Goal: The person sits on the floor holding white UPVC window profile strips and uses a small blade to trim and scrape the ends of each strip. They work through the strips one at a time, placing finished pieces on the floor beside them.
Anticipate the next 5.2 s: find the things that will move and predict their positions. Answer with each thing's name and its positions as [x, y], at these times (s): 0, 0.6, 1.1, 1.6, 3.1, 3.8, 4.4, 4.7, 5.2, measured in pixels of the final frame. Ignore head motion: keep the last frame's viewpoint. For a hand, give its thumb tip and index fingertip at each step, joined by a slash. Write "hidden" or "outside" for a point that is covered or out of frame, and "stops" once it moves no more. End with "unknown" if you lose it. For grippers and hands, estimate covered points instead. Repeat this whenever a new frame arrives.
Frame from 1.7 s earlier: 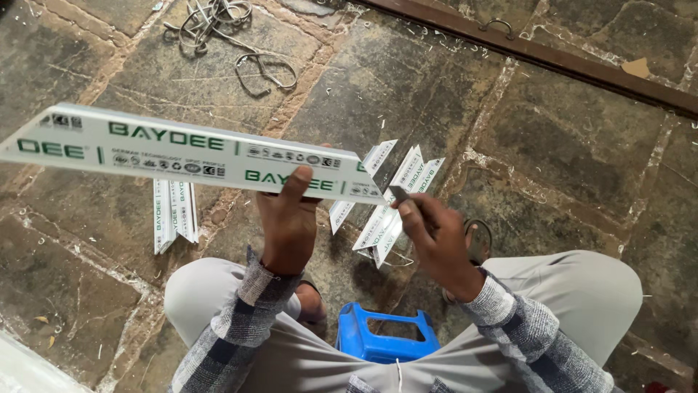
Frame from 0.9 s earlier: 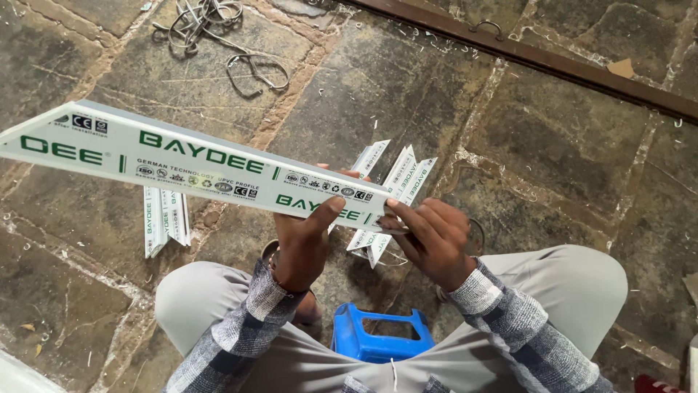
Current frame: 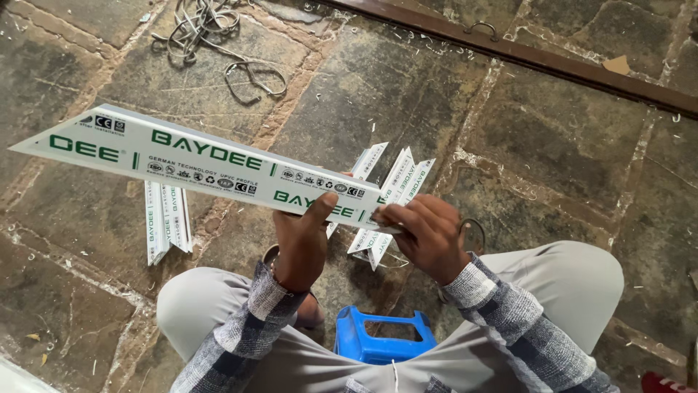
white UPVC profile strip: [213, 166] [213, 170] [127, 162] [142, 171] [184, 194] [174, 183] [151, 154] [177, 152] [184, 143]
small metal blade: [386, 225] [400, 230] [374, 235] [392, 205] [377, 197] [370, 198] [390, 197] [391, 203] [386, 215]
left hand: [333, 197]/[339, 178] [344, 206]/[332, 174] [267, 165]/[259, 144] [284, 176]/[283, 159] [321, 193]/[299, 163] [304, 187]/[302, 174] [268, 168]/[268, 157] [292, 174]/[297, 163] [308, 177]/[309, 174]
right hand: [376, 220]/[384, 204] [386, 216]/[399, 208] [373, 226]/[376, 218] [384, 212]/[386, 198] [379, 208]/[383, 191] [376, 213]/[375, 191] [399, 205]/[387, 210] [390, 215]/[386, 206] [384, 222]/[383, 207]

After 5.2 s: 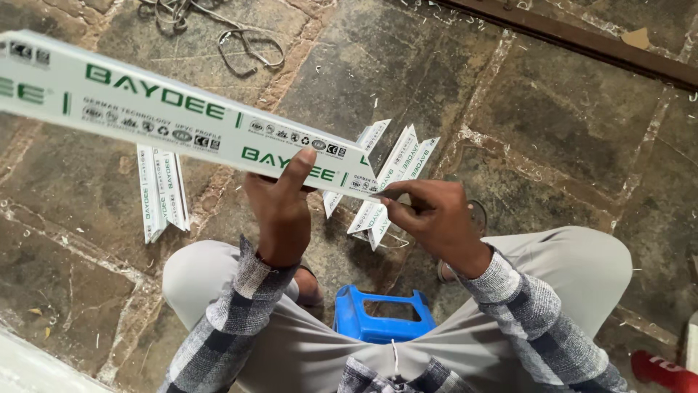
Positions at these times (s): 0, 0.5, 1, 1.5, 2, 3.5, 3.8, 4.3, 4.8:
white UPVC profile strip: [169, 115] [192, 99] [199, 89] [221, 86] [247, 90] [290, 168] [305, 164] [166, 153] [176, 156]
small metal blade: [388, 195] [391, 202] [387, 204] [402, 186] [443, 161] [425, 203] [435, 176] [412, 158] [384, 172]
left hand: [306, 155]/[307, 150] [306, 148]/[315, 148] [312, 150]/[316, 149] [329, 157]/[330, 154] [348, 171]/[344, 164] [269, 150]/[202, 139] [353, 204]/[355, 150] [300, 170]/[264, 114] [297, 175]/[262, 115]
right hand: [387, 203]/[386, 187] [391, 209]/[387, 201] [386, 210]/[387, 200] [397, 190]/[402, 176] [432, 159]/[435, 156] [402, 222]/[419, 203] [399, 205]/[421, 183] [419, 171]/[410, 163] [392, 194]/[392, 163]

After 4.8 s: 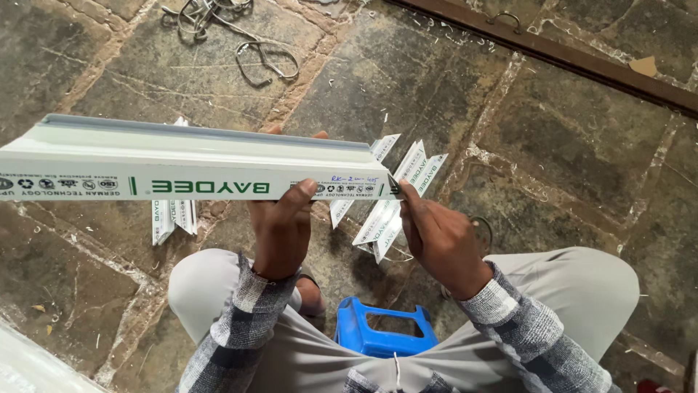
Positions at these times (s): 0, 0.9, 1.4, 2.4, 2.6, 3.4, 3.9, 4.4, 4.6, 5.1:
white UPVC profile strip: [196, 164] [176, 144] [191, 146] [215, 173] [214, 177] [220, 166] [217, 167] [219, 218] [202, 215] [199, 154]
small metal blade: [395, 187] [408, 194] [409, 202] [420, 206] [420, 206] [419, 208] [424, 208] [427, 193] [425, 207] [450, 175]
left hand: [311, 187]/[280, 128] [269, 168]/[251, 117] [283, 171]/[266, 117] [340, 209]/[311, 146] [340, 211]/[310, 147] [333, 206]/[308, 145] [334, 206]/[305, 142] [349, 216]/[307, 153] [329, 204]/[274, 151] [288, 175]/[285, 139]
right hand: [401, 209]/[403, 179] [418, 206]/[406, 206] [423, 211]/[411, 217] [416, 210]/[419, 201] [415, 210]/[419, 199] [410, 209]/[410, 198] [420, 210]/[416, 197] [418, 198]/[421, 187] [413, 203]/[417, 195] [433, 177]/[448, 209]

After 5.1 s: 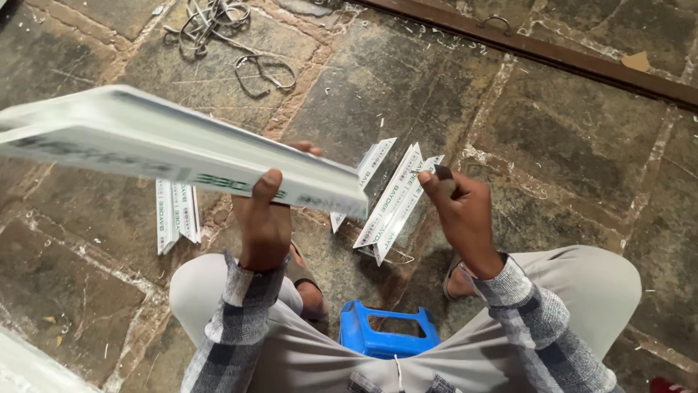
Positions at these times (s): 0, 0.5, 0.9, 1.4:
white UPVC profile strip: [196, 158] [355, 197] [389, 209] [362, 243]
small metal blade: [442, 172] [493, 189] [478, 194] [416, 200]
left hand: [282, 176]/[278, 142] [365, 214]/[359, 176] [394, 235]/[380, 193] [378, 198]/[371, 191]
right hand: [425, 175]/[442, 206] [420, 208]/[462, 188] [412, 220]/[449, 201] [417, 213]/[421, 189]

